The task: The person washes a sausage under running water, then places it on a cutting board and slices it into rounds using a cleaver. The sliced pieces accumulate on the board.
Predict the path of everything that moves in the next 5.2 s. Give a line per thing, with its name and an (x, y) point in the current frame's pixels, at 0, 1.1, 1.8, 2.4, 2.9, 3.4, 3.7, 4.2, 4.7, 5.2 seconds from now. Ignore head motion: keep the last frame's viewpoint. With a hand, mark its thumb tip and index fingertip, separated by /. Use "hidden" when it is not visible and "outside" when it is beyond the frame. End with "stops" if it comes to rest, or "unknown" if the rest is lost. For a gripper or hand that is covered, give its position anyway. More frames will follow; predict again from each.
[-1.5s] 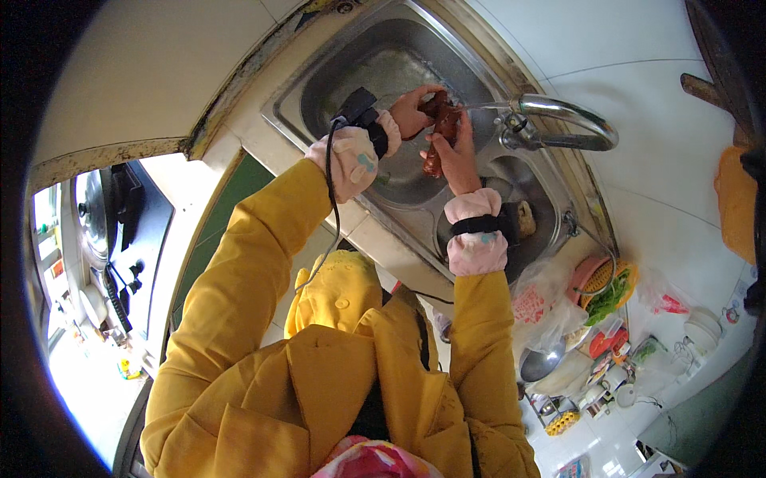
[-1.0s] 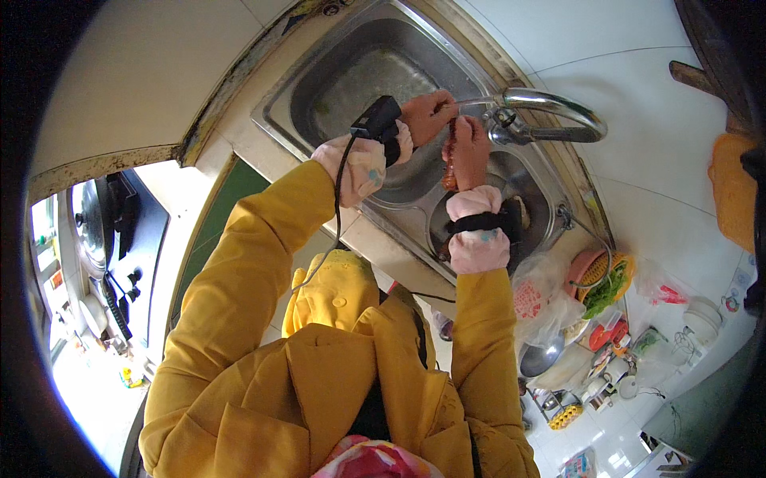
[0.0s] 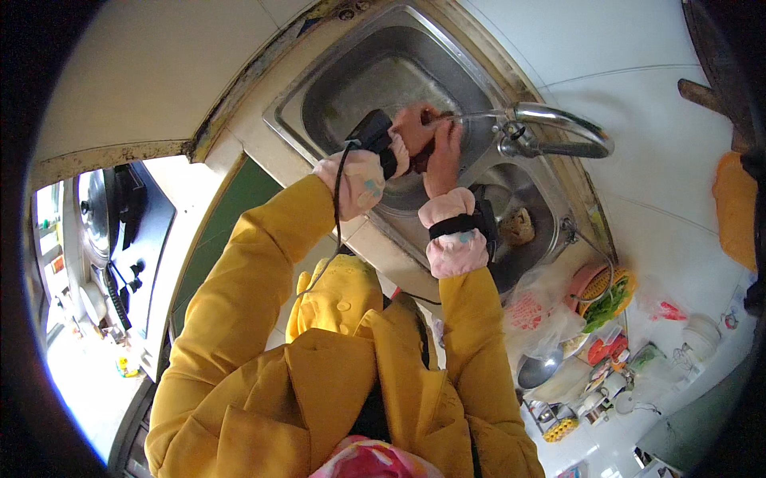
reddish-brown sausage: hidden (395, 131) (334, 163) (308, 288) (299, 275) (366, 320) (428, 372) (533, 379) (567, 362) (563, 378)
reddish-brown sausage: (426, 146) (424, 116) (345, 160) (314, 279) (303, 264) (367, 313) (435, 363) (537, 379) (572, 359) (564, 372)
steel cleaver: hidden hidden hidden (464, 230) (469, 217) (465, 387) (451, 444) (494, 448) (534, 424) (570, 391)
chrome faucet lever: (511, 130) (511, 130) (511, 129) (523, 149) (523, 149) (523, 149) (523, 149) (523, 149) hidden hidden
left hand: (444, 121)/(434, 112) (401, 99)/(405, 111) (338, 140)/(345, 140) (305, 275)/(304, 265) (301, 259)/(299, 253) (377, 312)/(372, 305) (444, 369)/(440, 363) (525, 382)/(537, 377) (567, 360)/(573, 357) (559, 382)/(566, 374)
right hand: (442, 124)/(444, 116) (440, 108)/(426, 119) (467, 153)/(482, 133) (455, 246)/(475, 240) (453, 227)/(451, 222) (454, 411)/(455, 403) (438, 451)/(437, 450) (483, 447)/(478, 448) (523, 431)/(517, 432) (560, 404)/(558, 401)

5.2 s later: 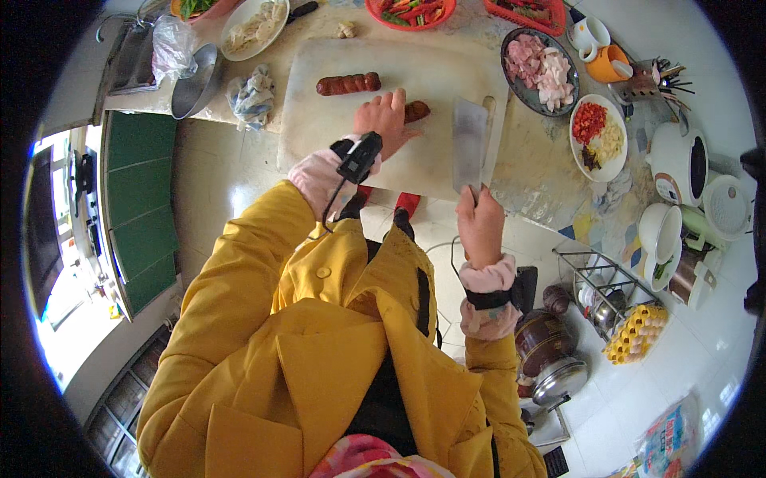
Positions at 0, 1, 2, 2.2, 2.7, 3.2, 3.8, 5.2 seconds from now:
reddish-brown sausage: (407, 114) (399, 129) stops
steel cleaver: (469, 143) (444, 138) (442, 134) (437, 129) (443, 116) (441, 133) (424, 104) (429, 88)
left hand: (412, 131)/(399, 99) (410, 139)/(423, 120) stops
right hand: (464, 191)/(468, 193) (463, 174)/(466, 175) (456, 168)/(464, 177) (449, 161)/(459, 173) (451, 154)/(459, 167) (453, 168)/(460, 177) (434, 140)/(445, 158) (436, 122)/(447, 144)

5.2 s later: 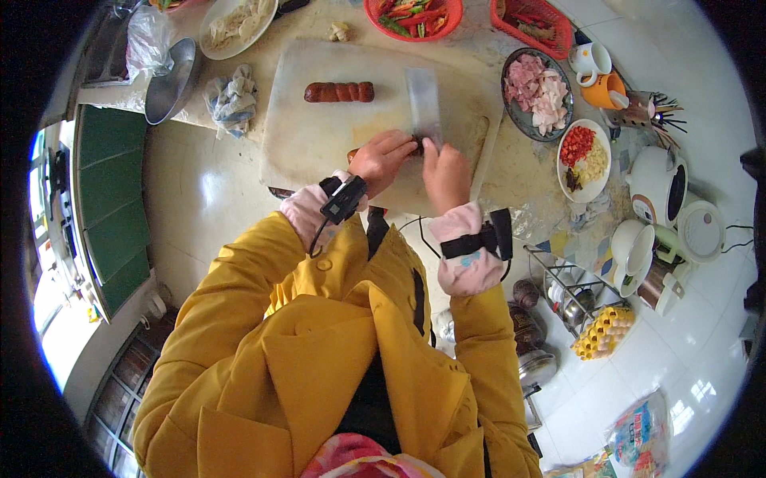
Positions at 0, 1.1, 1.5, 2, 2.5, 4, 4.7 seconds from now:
steel cleaver: (424, 104) (430, 147) (416, 124) (431, 139) (428, 146) (427, 147) (434, 111)
right hand: (428, 142)/(436, 162) (440, 184)/(449, 200) (424, 160)/(435, 176) (441, 173)/(452, 192) (440, 182)/(449, 197) (435, 181)/(449, 198) (430, 146)/(446, 156)

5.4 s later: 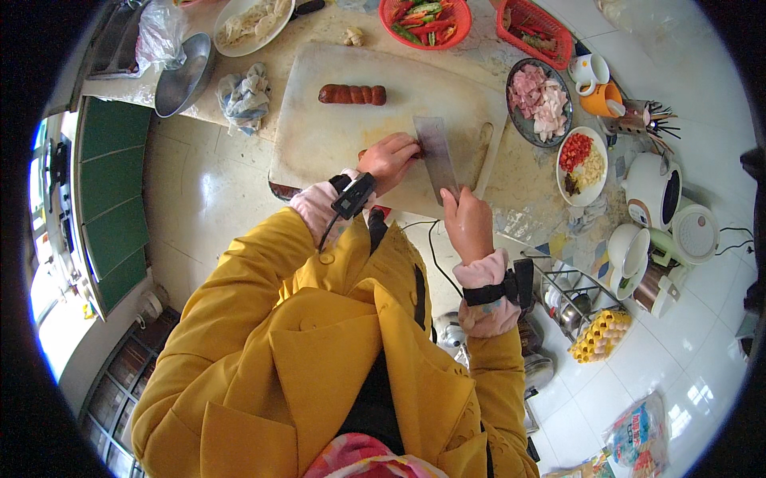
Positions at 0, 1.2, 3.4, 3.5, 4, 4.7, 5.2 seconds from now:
steel cleaver: (436, 157) (435, 147) (434, 111) (436, 115) (430, 155) (438, 110) (427, 153)
right hand: (444, 190)/(455, 201) (442, 181)/(453, 197) (428, 143)/(439, 163) (431, 146)/(442, 167) (436, 188)/(448, 205) (431, 143)/(440, 161) (433, 185)/(445, 203)

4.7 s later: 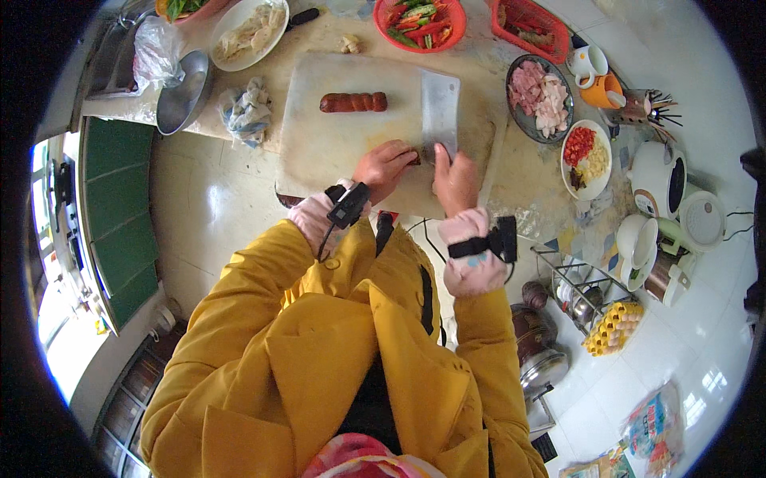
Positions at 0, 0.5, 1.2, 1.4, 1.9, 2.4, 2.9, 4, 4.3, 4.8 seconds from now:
reddish-brown sausage: (397, 160) (398, 160) (398, 159) (397, 161) (397, 161) (396, 161) (395, 159) hidden hidden (369, 159)
steel cleaver: (439, 112) (431, 157) (426, 109) (441, 115) (430, 153) (416, 129) (442, 124) (441, 167) (444, 176) (423, 179)
left hand: (407, 167)/(414, 155) (408, 168)/(414, 155) (407, 172)/(414, 157) (404, 169)/(412, 156) (406, 170)/(413, 156) (406, 169)/(413, 156) (401, 167)/(411, 153) (426, 182)/(448, 141) (442, 184)/(464, 150) (400, 96)/(413, 78)
right hand: (434, 146)/(444, 163) (439, 188)/(452, 205) (422, 139)/(434, 155) (437, 149)/(448, 166) (435, 185)/(450, 201) (420, 160)/(433, 177) (446, 162)/(457, 167) (454, 194)/(458, 190) (456, 200)/(457, 197) (465, 221)/(470, 210)

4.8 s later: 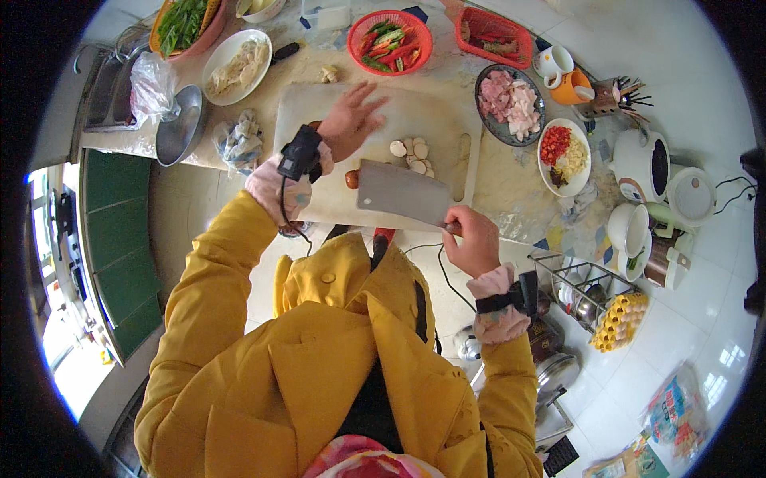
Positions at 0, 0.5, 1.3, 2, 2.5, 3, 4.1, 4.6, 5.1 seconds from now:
reddish-brown sausage: (354, 179) (380, 172) stops
steel cleaver: (405, 192) (416, 183) (409, 182) (408, 161) (407, 178) (395, 146) (397, 166) (403, 148) (405, 183)
left hand: (377, 118)/(388, 100) (380, 185)/(387, 170) stops
right hand: (448, 228)/(451, 217) (432, 221)/(435, 227) (424, 217)/(432, 227) (416, 195)/(425, 208) (418, 213)/(427, 225) (401, 181)/(410, 194) (406, 197)/(416, 209) (410, 182)/(418, 197) (418, 217)/(428, 231)

